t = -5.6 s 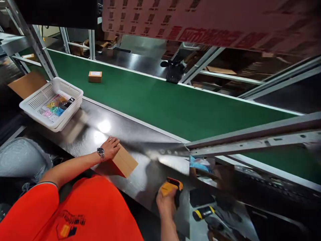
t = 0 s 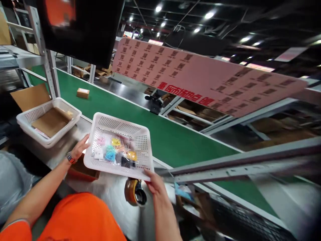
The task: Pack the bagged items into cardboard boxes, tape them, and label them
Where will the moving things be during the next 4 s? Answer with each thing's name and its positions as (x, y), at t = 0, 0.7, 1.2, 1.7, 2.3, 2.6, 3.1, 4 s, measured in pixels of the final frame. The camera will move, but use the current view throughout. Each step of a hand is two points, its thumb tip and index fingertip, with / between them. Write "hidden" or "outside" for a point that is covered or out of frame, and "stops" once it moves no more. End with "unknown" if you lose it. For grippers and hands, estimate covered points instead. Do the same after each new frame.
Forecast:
small brown cardboard box: (83, 170) (83, 170) (111, 176) (111, 176) (106, 174) (109, 177) stops
white plastic basket: (120, 146) (117, 156) stops
bagged black and orange items: (128, 159) (121, 170) (117, 170) (120, 170) (106, 180) (105, 183) stops
bagged blue, pink and yellow items: (109, 149) (109, 154) (110, 155) (110, 155) (110, 155) (110, 155) (108, 158) (130, 162)
right hand: (141, 169)/(143, 167) (132, 178)/(136, 173) (117, 175)/(112, 157) (123, 173)/(121, 167) (108, 189)/(107, 174) (118, 178)/(117, 169) (106, 168)/(111, 151) (122, 165)/(127, 160)

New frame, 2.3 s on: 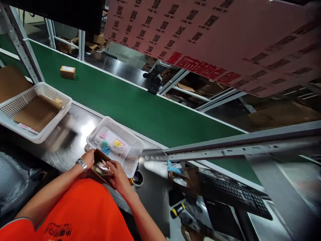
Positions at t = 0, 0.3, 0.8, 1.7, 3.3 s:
bagged blue, pink and yellow items: (107, 143) (107, 143) (106, 144) (127, 149) (102, 172)
red and white booklet: hidden hidden (118, 138) (118, 138) (132, 129)
right hand: (106, 177)/(105, 163) (115, 166)/(114, 157) (104, 154)/(108, 137) (120, 153)/(124, 146) (140, 137)/(144, 137)

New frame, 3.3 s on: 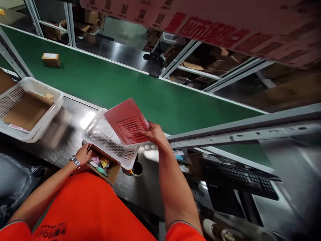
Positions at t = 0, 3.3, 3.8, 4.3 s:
small brown cardboard box: (103, 165) (100, 157) (100, 157) (100, 168)
red and white booklet: (125, 120) (98, 195) (101, 159) (101, 170)
pink printed card: (134, 129) (94, 198) (116, 167) hidden
right hand: (137, 128)/(141, 127) (114, 178)/(114, 179) (121, 180)/(113, 161) (114, 170)/(113, 171)

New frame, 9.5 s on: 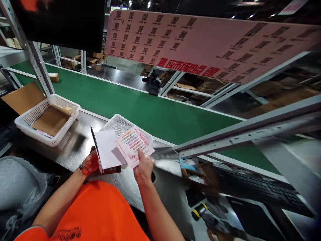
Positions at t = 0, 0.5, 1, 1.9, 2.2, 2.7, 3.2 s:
pink printed card: (134, 146) (121, 146) (119, 146) (121, 150) (122, 160) (119, 158) (121, 161)
right hand: (137, 148)/(138, 146) (125, 150)/(121, 150) (115, 159)/(114, 156) (128, 152)/(127, 148) (130, 155)/(129, 154) (124, 157)/(125, 157) (124, 158)/(125, 150)

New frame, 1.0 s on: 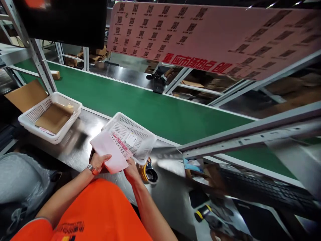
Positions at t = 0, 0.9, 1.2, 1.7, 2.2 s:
pink printed card: (121, 145) (122, 148) (123, 159) (121, 157) (123, 160)
left hand: (112, 155)/(107, 150) (96, 144)/(103, 144) (100, 152)/(99, 149) (97, 155)/(96, 151) (98, 151)/(98, 148)
right hand: (116, 158)/(115, 155) (130, 151)/(129, 147) (131, 154)/(130, 153) (125, 156)/(127, 156) (126, 157)/(127, 148)

